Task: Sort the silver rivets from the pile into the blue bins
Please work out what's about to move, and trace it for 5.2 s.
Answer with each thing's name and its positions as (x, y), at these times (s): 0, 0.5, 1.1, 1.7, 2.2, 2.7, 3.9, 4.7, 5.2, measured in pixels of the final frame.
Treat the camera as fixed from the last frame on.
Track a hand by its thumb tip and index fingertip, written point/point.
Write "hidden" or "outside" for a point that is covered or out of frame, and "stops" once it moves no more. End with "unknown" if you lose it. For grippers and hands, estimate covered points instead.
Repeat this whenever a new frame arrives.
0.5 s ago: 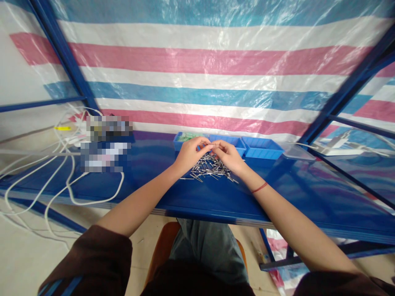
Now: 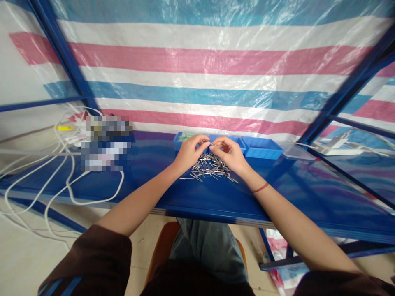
pile of silver rivets: (209, 167) (209, 167) (201, 164) (208, 162) (220, 165) (221, 164) (219, 165) stops
silver rivet: (210, 144) (228, 138) hidden hidden hidden hidden hidden hidden hidden
left hand: (208, 144)/(209, 142) (201, 140)/(205, 134) (180, 163)/(183, 156) (203, 183)/(205, 161) (211, 181)/(214, 166) (215, 180)/(218, 171) (212, 165)/(212, 161) (215, 158)/(216, 159) (215, 157)/(213, 157)
right hand: (210, 148)/(213, 146) (228, 137)/(230, 139) (216, 173)/(216, 161) (227, 169)/(224, 161) (242, 157)/(237, 156) (231, 168)/(227, 171) (228, 165)/(227, 166) (223, 157)/(217, 156) (216, 154)/(216, 156)

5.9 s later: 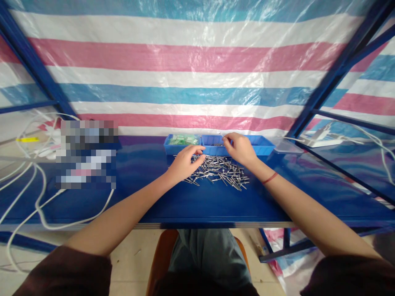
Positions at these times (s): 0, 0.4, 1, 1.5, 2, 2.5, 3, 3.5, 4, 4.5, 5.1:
pile of silver rivets: (217, 170) (214, 170) (212, 167) (209, 170) (205, 169) (202, 172) (203, 173) (208, 173) (212, 173) (207, 173) (202, 177)
left hand: (204, 156)/(206, 150) (201, 172)/(206, 162) (207, 177)/(210, 170) (207, 180)/(208, 165) (188, 178)/(182, 157) (185, 171)/(179, 157) (190, 198)/(184, 166) (206, 202)/(208, 173) (198, 186)/(195, 161) (195, 171)/(188, 156) (194, 168)/(185, 156)
right hand: (224, 139)/(222, 143) (225, 160)/(224, 156) (214, 177)/(211, 162) (212, 163)/(207, 161) (220, 170)/(219, 161) (209, 161)/(199, 160) (221, 167)/(212, 171) (223, 188)/(214, 178) (230, 178)/(226, 164) (216, 179)/(213, 163) (198, 175)/(202, 164)

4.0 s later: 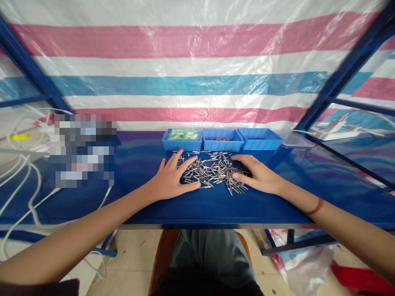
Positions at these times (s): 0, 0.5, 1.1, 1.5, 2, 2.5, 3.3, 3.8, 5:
pile of silver rivets: (213, 171) (207, 171) (202, 175) (202, 175) (208, 174) (215, 168) (226, 171) (222, 169) (218, 175)
left hand: (198, 184)/(195, 157) (196, 168)/(187, 152) (194, 165)/(185, 152) (193, 165)/(186, 153) (200, 188)/(197, 159) (215, 174)/(214, 164) (222, 179)/(220, 165) (211, 191)/(209, 156) (217, 169)/(214, 148)
right hand: (233, 176)/(229, 160) (218, 177)/(215, 159) (198, 172)/(203, 161) (195, 172)/(199, 160) (212, 184)/(206, 159) (216, 170)/(212, 163) (221, 144)/(218, 144) (235, 184)/(233, 153) (218, 164)/(214, 168)

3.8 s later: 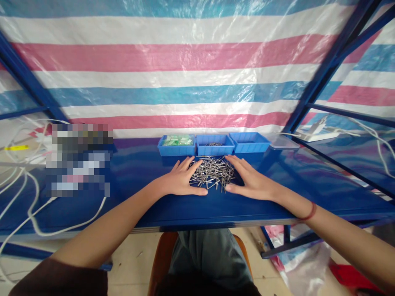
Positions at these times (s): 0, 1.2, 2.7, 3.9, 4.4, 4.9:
pile of silver rivets: (212, 172) (209, 177) (203, 179) stops
left hand: (204, 193)/(202, 160) (209, 172)/(207, 152) (198, 153)/(199, 151) (200, 170)/(202, 167) stops
right hand: (226, 186)/(224, 156) (210, 167)/(207, 171) (210, 146)/(212, 150) (210, 166)/(210, 167) (207, 172)/(201, 173) (203, 171)/(201, 175)

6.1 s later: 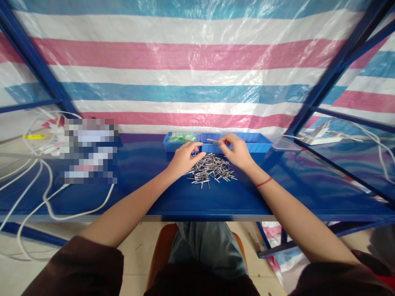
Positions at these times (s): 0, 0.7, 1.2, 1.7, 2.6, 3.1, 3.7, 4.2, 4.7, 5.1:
silver rivet: hidden hidden hidden (208, 151) (209, 143) (237, 137) hidden hidden hidden hidden
silver rivet: hidden hidden hidden hidden hidden hidden (207, 149) (209, 147) (209, 140) hidden
left hand: (204, 154)/(203, 146) (207, 164)/(210, 162) (208, 161)/(208, 162) (206, 152)/(206, 152) (204, 150)/(204, 142) (197, 160)/(197, 160) (203, 151)/(203, 153) (207, 153)/(207, 149) (204, 151)/(203, 142) (204, 160)/(206, 158)
right hand: (221, 142)/(220, 146) (225, 143)/(224, 142) (219, 156)/(214, 158) (210, 154)/(208, 158) (215, 147)/(215, 155) (238, 136)/(239, 138) (210, 149)/(208, 148) (212, 148)/(209, 148) (213, 144)/(212, 149) (245, 124)/(237, 135)

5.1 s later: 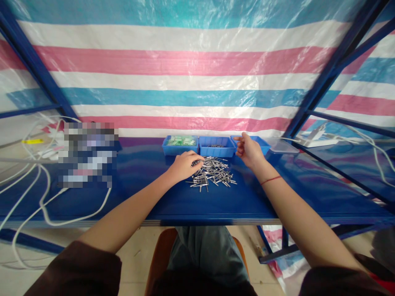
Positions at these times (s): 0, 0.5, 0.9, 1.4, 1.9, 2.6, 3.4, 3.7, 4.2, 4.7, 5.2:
pile of silver rivets: (212, 172) (212, 172) (212, 172) (212, 172) (212, 172) (212, 172) (212, 172) (208, 173) (207, 170) (208, 173) (204, 175)
left hand: (203, 163)/(205, 161) (201, 156)/(202, 158) (200, 152)/(202, 155) (204, 155)/(205, 155) (205, 155)/(205, 155) (201, 164)/(203, 164) (202, 162)/(201, 163) (207, 185)/(209, 167) (204, 169)/(207, 158) (202, 157)/(206, 157) (203, 158)/(203, 165)
right hand: (243, 128)/(235, 138) (214, 154)/(212, 153) (209, 152)/(208, 153) (209, 152)/(207, 153) (207, 157)/(206, 160) (238, 132)/(230, 141) (210, 170)/(207, 170) (206, 174)/(204, 174) (206, 177)/(203, 173) (206, 167)/(204, 171) (205, 170)/(202, 175)

